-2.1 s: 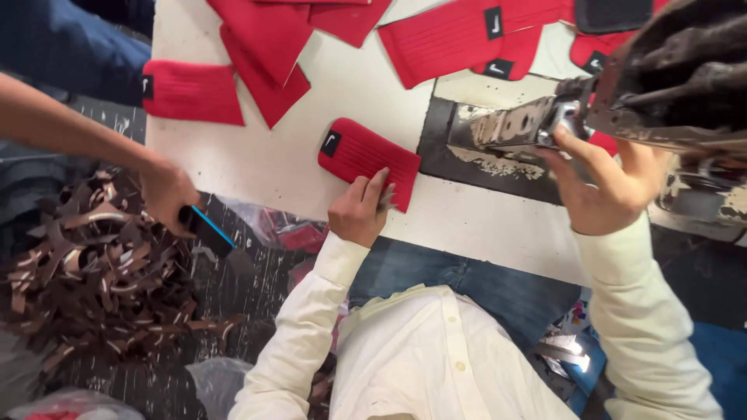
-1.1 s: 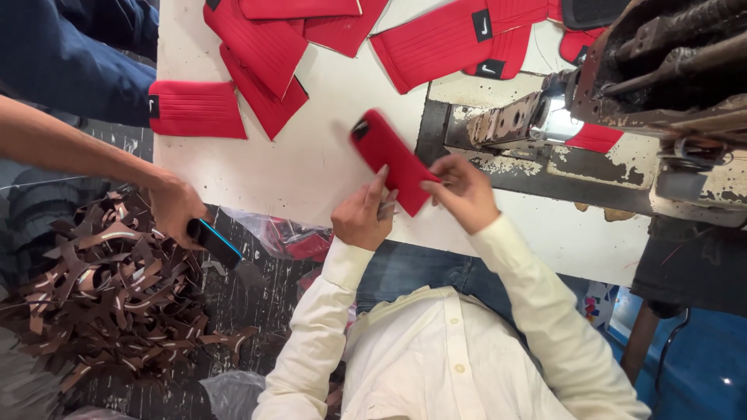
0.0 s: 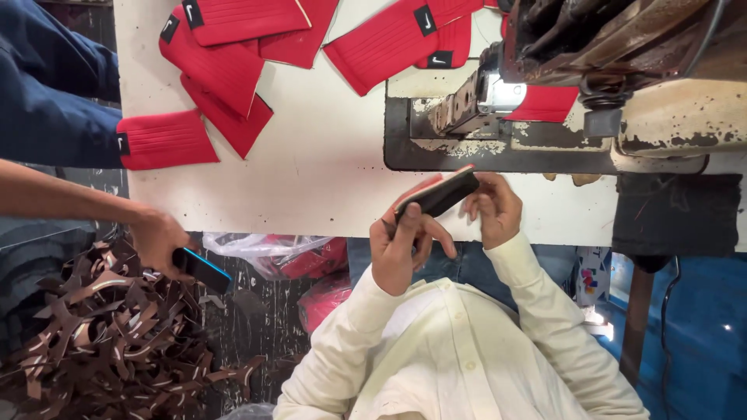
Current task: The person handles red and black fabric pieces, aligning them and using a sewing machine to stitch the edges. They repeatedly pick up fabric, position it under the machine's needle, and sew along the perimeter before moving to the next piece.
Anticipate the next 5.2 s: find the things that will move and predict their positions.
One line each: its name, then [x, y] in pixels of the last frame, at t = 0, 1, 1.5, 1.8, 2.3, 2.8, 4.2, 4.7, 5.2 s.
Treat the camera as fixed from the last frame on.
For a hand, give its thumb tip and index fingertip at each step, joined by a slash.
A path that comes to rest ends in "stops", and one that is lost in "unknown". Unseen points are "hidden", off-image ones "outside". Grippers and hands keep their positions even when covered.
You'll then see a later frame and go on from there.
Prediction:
red and black padded fabric piece: [438, 195] [483, 232] [492, 236] [488, 236] [488, 238] [483, 242] [468, 229] [479, 230] [479, 234]
purple thread snips: [403, 221] [390, 220] [391, 227] [391, 228] [387, 224] [386, 222] [390, 215] [390, 213] [392, 220]
left hand: [410, 204]/[437, 180] [433, 220]/[434, 209] [426, 221]/[443, 216] [428, 222]/[438, 217] [430, 219]/[440, 210] [433, 218]/[427, 216] [427, 211]/[413, 208] [431, 206]/[440, 203] [432, 213]/[428, 215]
right hand: [474, 191]/[469, 191] [506, 223]/[514, 214] [512, 233]/[531, 226] [510, 236]/[529, 227] [513, 232]/[519, 225] [505, 237]/[511, 227] [505, 215]/[503, 206] [519, 211]/[520, 205] [516, 220]/[518, 212]

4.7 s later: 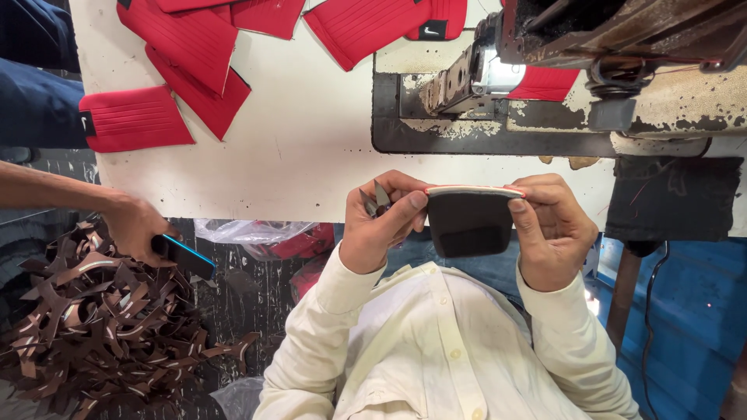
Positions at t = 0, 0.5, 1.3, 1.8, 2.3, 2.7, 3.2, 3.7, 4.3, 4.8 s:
red and black padded fabric piece: [470, 220] [470, 225] [469, 191] [468, 169] [433, 181] [431, 214] [423, 205] [439, 218] [450, 246] [415, 195]
purple thread snips: [377, 203] [379, 210] [399, 257] [421, 296] [431, 284] [408, 245] [427, 267] [417, 247] [407, 227] [427, 242]
left hand: [420, 196]/[430, 192] [422, 203]/[418, 204] [427, 216]/[422, 209] [439, 237]/[440, 234] [458, 233]/[452, 229] [452, 225]/[447, 200] [453, 229]/[454, 206] [461, 228]/[459, 209] [453, 218]/[454, 201] [470, 240]/[449, 185]
right hand: [513, 201]/[514, 195] [510, 210]/[513, 202] [507, 215]/[522, 213] [509, 216]/[521, 218] [468, 221]/[471, 202] [481, 218]/[477, 204] [470, 229]/[478, 211] [471, 223]/[473, 210] [472, 214]/[472, 193] [474, 202]/[479, 187]

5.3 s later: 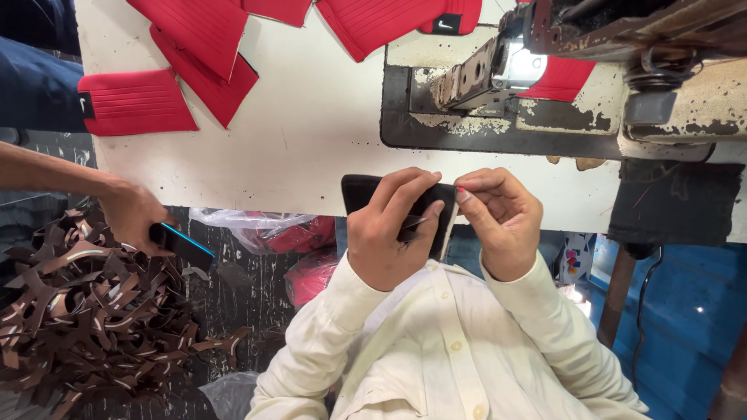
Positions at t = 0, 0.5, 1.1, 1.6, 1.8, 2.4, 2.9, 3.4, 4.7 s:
red and black padded fabric piece: [400, 210] [414, 226] [417, 201] [374, 175] [327, 148] [330, 139] [328, 141] [264, 145] [271, 145]
purple thread snips: [411, 226] [397, 220] [402, 210] [382, 183] [344, 124] [324, 110] [318, 115] [283, 135] [307, 184]
left hand: [437, 204]/[433, 173] [428, 200]/[431, 176] [441, 190]/[434, 172] [407, 159]/[387, 140] [371, 112]/[352, 98] [357, 97]/[350, 90] [354, 99]/[346, 92] [299, 122]/[289, 111] [327, 166]/[328, 168]
right hand: [465, 195]/[469, 186] [449, 193]/[450, 189] [457, 179]/[460, 172] [415, 137]/[416, 134] [382, 95]/[380, 94] [365, 82]/[366, 85] [361, 85]/[358, 86] [325, 108]/[324, 99] [319, 147]/[324, 109]

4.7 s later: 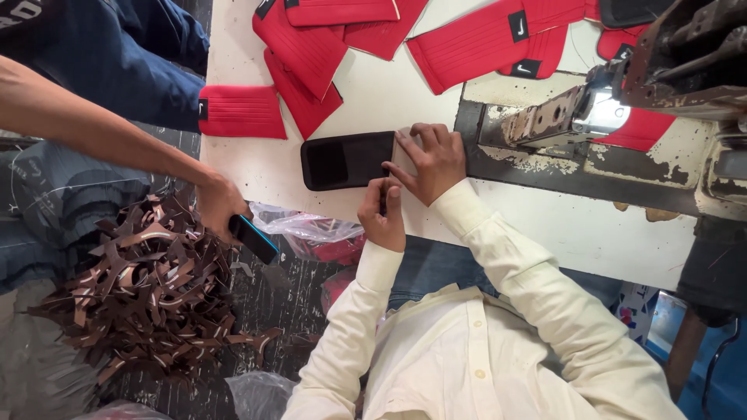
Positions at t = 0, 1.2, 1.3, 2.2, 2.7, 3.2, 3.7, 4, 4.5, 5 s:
red and black padded fabric piece: [348, 160] [351, 172] [350, 173] [360, 171] [364, 173] [363, 192] [373, 186] [437, 189] [479, 214] [518, 224]
purple thread snips: [384, 198] [418, 181] stops
left hand: [396, 185]/[395, 187] [385, 153]/[369, 135] [385, 152]/[368, 136] [366, 137]/[355, 128] [346, 116]/[356, 111] [349, 149]/[348, 143] [363, 158]/[356, 147] [376, 120]/[394, 108] [443, 163]/[460, 158] [477, 175]/[501, 178]
right hand: [389, 166]/[401, 134] [402, 170]/[412, 127] [389, 172]/[398, 125] [386, 171]/[393, 134] [384, 173]/[393, 139] [397, 163]/[405, 127] [440, 197]/[443, 169] [454, 191]/[442, 176] [496, 218]/[483, 200] [541, 223]/[527, 205]

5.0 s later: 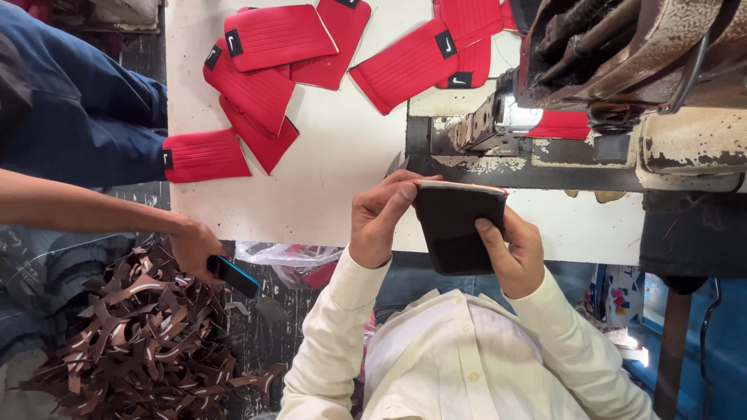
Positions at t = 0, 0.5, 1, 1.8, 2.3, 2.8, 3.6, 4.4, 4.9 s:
red and black padded fabric piece: [460, 228] [458, 230] [464, 229] [464, 227] [466, 229] [470, 244] [458, 241] [466, 240] [350, 142]
left hand: [410, 189]/[433, 188] [413, 187]/[430, 182] [420, 194]/[436, 183] [410, 190]/[434, 181] [425, 197]/[438, 188] [438, 201]/[445, 180] [419, 202]/[429, 186] [424, 206]/[437, 193] [307, 126]/[315, 125]
right hand: [483, 223]/[472, 208] [481, 224]/[469, 209] [485, 223]/[475, 209] [487, 223]/[476, 208] [485, 230]/[479, 215] [500, 212]/[479, 204] [512, 212]/[489, 200] [504, 209]/[495, 207] [482, 216]/[475, 219]

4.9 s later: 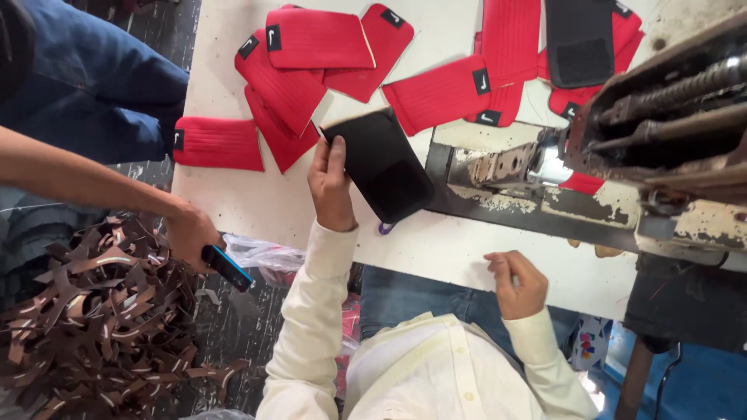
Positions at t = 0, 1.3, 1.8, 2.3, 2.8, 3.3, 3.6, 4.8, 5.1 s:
red and black padded fabric piece: [378, 165] [395, 140] [357, 197] [353, 208] [351, 209] [350, 212] [367, 222] [432, 266] [435, 267]
left hand: [339, 142]/[345, 142] [426, 170]/[395, 101] [384, 212]/[339, 170] [386, 219]/[346, 183] [384, 220]/[346, 184] [381, 220]/[340, 186] [388, 237]/[361, 197] [408, 246]/[430, 234] [422, 253]/[429, 237]
right hand: [498, 255]/[488, 257] [490, 263]/[491, 276] [490, 261]/[493, 275] [490, 261]/[493, 274] [490, 260]/[495, 276] [491, 260]/[494, 274] [485, 245]/[481, 247] [474, 249]/[473, 242] [478, 247]/[481, 230]

